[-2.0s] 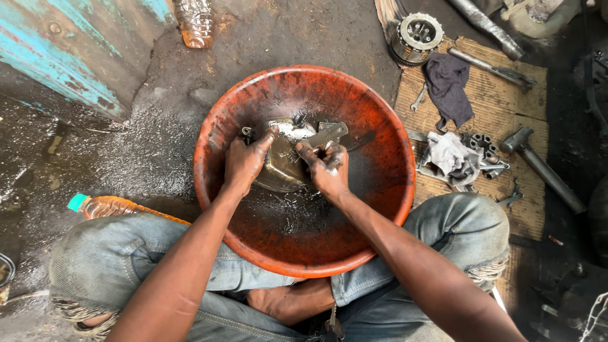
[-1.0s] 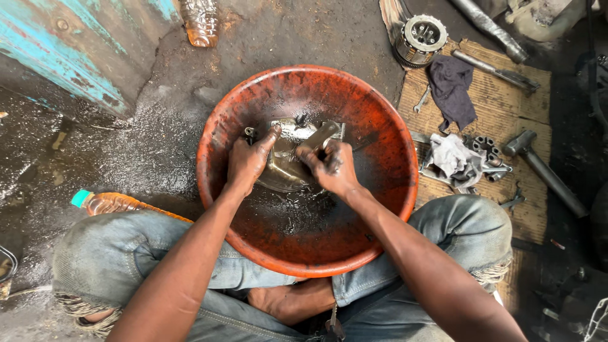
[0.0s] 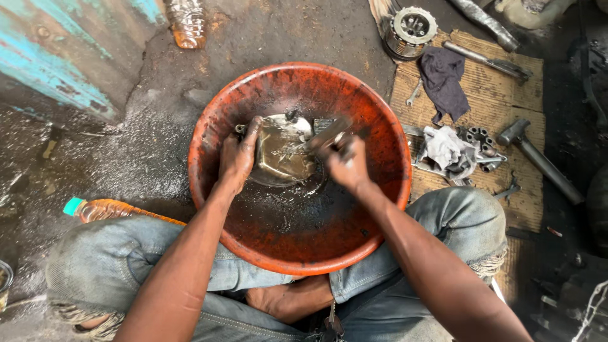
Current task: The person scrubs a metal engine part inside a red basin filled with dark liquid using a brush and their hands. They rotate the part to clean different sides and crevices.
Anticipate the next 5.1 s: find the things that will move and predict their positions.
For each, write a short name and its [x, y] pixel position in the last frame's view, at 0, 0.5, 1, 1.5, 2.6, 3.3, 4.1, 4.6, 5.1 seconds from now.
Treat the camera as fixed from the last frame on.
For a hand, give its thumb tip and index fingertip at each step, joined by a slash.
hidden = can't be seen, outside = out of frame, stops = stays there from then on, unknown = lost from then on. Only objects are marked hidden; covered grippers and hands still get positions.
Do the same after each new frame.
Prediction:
metal engine cover: [284, 150] [284, 150] [275, 168] [285, 167] [292, 192] [294, 194] [313, 190] [318, 181] [316, 181]
flat metal scraper blade: [329, 134] [325, 152] [311, 114] [330, 97] [284, 134] [284, 137] [285, 147] [313, 136] [311, 159]
left hand: [256, 120]/[257, 137] [258, 116]/[250, 135] [259, 129]/[271, 135] [264, 130]/[277, 131] [285, 136]/[287, 142] [282, 134]/[287, 141] [286, 135]/[288, 135] [290, 131]/[296, 133] [283, 130]/[293, 134]
right hand: [316, 147]/[310, 143] [326, 156]/[319, 149] [312, 129]/[315, 123] [342, 127]/[336, 116] [293, 146]/[273, 147] [294, 151]/[282, 150] [301, 157]/[281, 155] [305, 140]/[299, 143] [314, 160]/[296, 150]

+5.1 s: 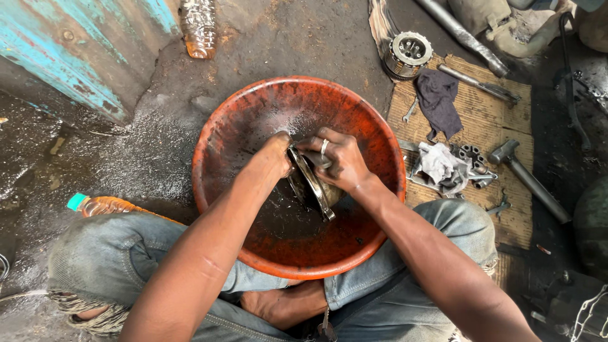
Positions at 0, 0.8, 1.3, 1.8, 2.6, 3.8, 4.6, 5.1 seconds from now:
metal engine cover: [315, 185] [316, 184] [314, 182] [316, 183] [318, 171] [302, 163] [304, 164] [302, 168]
flat metal scraper blade: [314, 158] [306, 143] [304, 144] [312, 140] [342, 114] stops
left hand: [286, 135]/[295, 139] [284, 131]/[294, 138] [283, 129]/[295, 137] [283, 125]/[296, 135] [279, 122]/[293, 135] [269, 134]/[252, 134] [269, 130]/[262, 133] [275, 131]/[268, 133]
right hand: [317, 159]/[301, 149] [320, 152]/[302, 145] [320, 157]/[302, 146] [323, 153]/[306, 145] [327, 134]/[323, 134] [331, 127]/[344, 126] [329, 124]/[345, 127] [330, 133]/[323, 133]

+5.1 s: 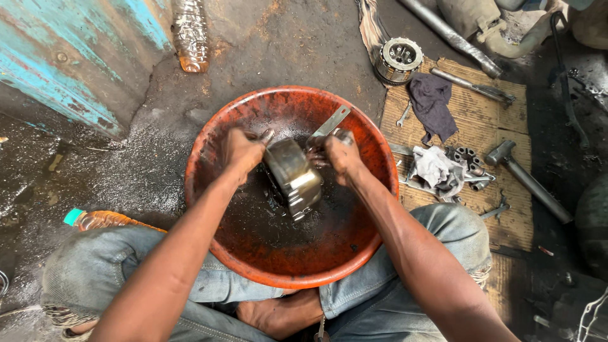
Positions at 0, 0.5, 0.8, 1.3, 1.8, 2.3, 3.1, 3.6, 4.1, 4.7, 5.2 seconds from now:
metal engine cover: [293, 177] [270, 195] [278, 192] [294, 182] [292, 172] [288, 175] [293, 180] [295, 184] [289, 184] stops
flat metal scraper blade: [330, 124] [302, 132] [288, 143] [321, 123] [319, 127] [307, 109] [307, 117] [291, 133] [303, 140] [302, 136] [316, 133]
left hand: [265, 142]/[258, 144] [244, 152]/[252, 155] [251, 145]/[257, 149] [262, 142]/[267, 144] [285, 152]/[295, 129] [285, 168]/[271, 145] [287, 179]/[280, 158] [289, 183]/[286, 159] [282, 178]/[269, 143] [268, 178]/[268, 149] [293, 186]/[279, 136]
right hand: [317, 142]/[310, 142] [300, 145]/[311, 143] [300, 158]/[305, 151] [312, 150]/[320, 134] [301, 141]/[304, 140] [298, 121]/[307, 114] [300, 137]/[314, 145] [291, 149]/[297, 149] [295, 158]/[304, 152] [296, 161]/[300, 159] [309, 162]/[305, 155]

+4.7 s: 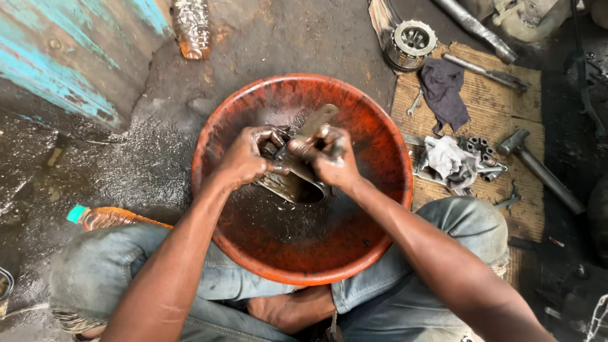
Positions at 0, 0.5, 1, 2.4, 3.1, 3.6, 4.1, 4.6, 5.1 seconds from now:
flat metal scraper blade: [312, 127] [328, 126] [328, 131] [310, 135] [343, 117] [330, 132] [344, 114] [324, 120] [312, 134]
left hand: [276, 172]/[276, 141] [304, 181]/[288, 128] [311, 180]/[305, 138] [315, 178]/[297, 146] [319, 183]/[301, 138] [320, 182]/[300, 138] [312, 176]/[298, 136] [308, 177]/[293, 137] [301, 177]/[287, 132]
right hand: [305, 154]/[309, 151] [321, 156]/[316, 148] [326, 147]/[329, 145] [331, 150]/[318, 148] [337, 149]/[340, 142] [336, 153]/[335, 151] [334, 147]/[339, 141] [317, 149]/[322, 142] [309, 154]/[317, 151]

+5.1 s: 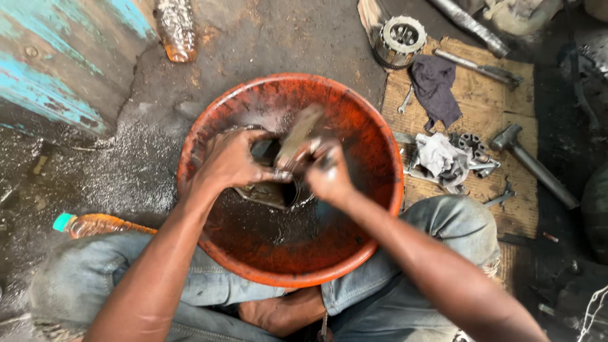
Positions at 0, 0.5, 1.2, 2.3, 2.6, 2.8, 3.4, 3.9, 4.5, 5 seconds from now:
metal engine cover: [272, 176] [298, 184] [293, 191] [283, 189] [279, 195] [279, 195] [284, 191] [276, 193] [284, 190] [285, 197]
flat metal scraper blade: [298, 136] [316, 117] [318, 112] [303, 118] [281, 145] [277, 146] [299, 124] [290, 153] [293, 125] [278, 146]
left hand: [286, 180]/[272, 135] [273, 178]/[272, 157] [276, 186]/[272, 168] [272, 182]/[272, 142] [271, 183]/[269, 141] [272, 181]/[268, 141] [274, 183]/[273, 143] [278, 181]/[271, 142] [262, 177]/[265, 137] [264, 183]/[270, 145]
right hand: [295, 156]/[303, 153] [301, 142]/[314, 144] [314, 128]/[315, 123] [294, 150]/[291, 142] [292, 146]/[298, 135] [289, 154]/[286, 149] [303, 146]/[299, 142] [295, 148]/[299, 146] [297, 149]/[306, 137] [279, 159]/[278, 155]

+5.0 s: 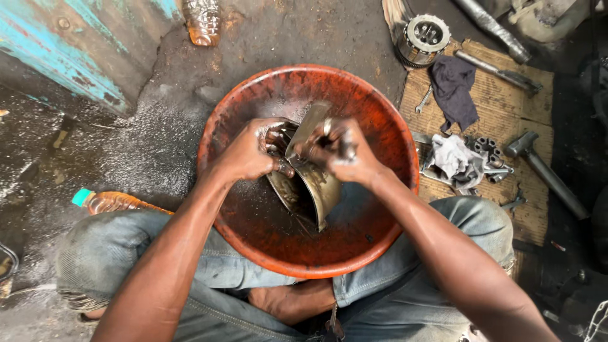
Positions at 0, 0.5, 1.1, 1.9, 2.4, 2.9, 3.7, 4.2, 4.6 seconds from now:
metal engine cover: [307, 183] [307, 188] [310, 189] [308, 181] [307, 187] [306, 185] [306, 185] [289, 178] [298, 168]
flat metal scraper blade: [307, 131] [308, 136] [302, 142] [321, 114] [302, 141] [294, 147] [318, 122] [321, 106] [315, 107]
left hand: [288, 168]/[296, 131] [281, 166]/[293, 134] [279, 164]/[287, 131] [283, 165]/[297, 141] [274, 161]/[285, 133] [271, 159]/[290, 133] [274, 162]/[296, 130] [271, 128]/[277, 126] [273, 120]/[232, 106]
right hand: [306, 144]/[306, 141] [304, 147]/[306, 147] [323, 148]/[316, 148] [325, 156]/[319, 132] [317, 151]/[302, 143] [323, 159]/[310, 149] [326, 139]/[326, 135] [309, 121]/[314, 128] [307, 115]/[321, 120]

